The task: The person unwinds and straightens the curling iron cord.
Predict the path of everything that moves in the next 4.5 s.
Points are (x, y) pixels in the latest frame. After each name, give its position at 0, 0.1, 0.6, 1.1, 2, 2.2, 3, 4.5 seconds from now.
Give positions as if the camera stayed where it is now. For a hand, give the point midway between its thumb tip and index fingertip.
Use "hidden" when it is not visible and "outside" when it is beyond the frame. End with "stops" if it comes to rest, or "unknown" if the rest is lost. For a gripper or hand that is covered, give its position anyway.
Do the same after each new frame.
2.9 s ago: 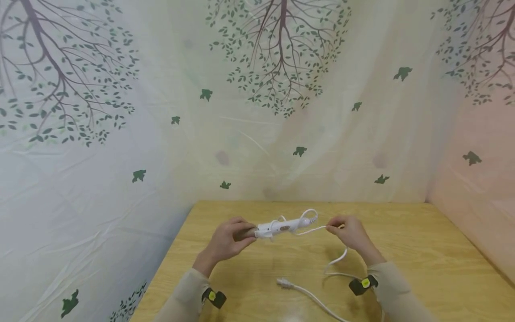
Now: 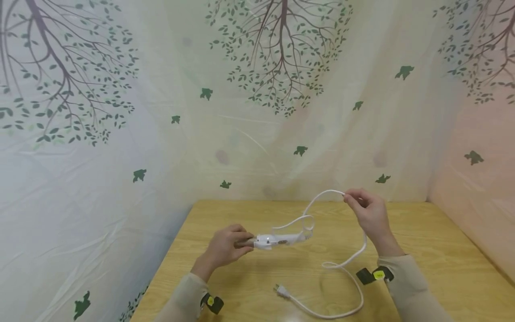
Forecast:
white curling iron with cord: (275, 241) (275, 241) (276, 241) (276, 238) (277, 224) (278, 224) (272, 215) (235, 210)
left hand: (255, 244) (255, 244) (255, 245) (256, 242) (257, 233) (258, 232) (254, 226) (223, 222)
right hand: (345, 196) (346, 196) (345, 207) (330, 232) (304, 233) (300, 233) (297, 245) (366, 222)

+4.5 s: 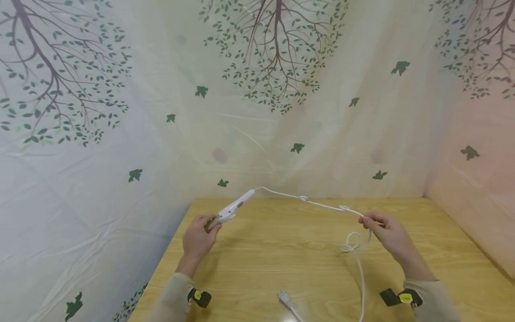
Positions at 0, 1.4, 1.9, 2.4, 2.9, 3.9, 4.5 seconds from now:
white curling iron with cord: (232, 208) (182, 199) (177, 201) (180, 202) (210, 221) (219, 230) (220, 232)
left hand: (219, 221) (175, 214) (169, 216) (173, 219) (204, 236) (214, 248) (218, 250)
right hand: (362, 219) (431, 236) (454, 243) unknown

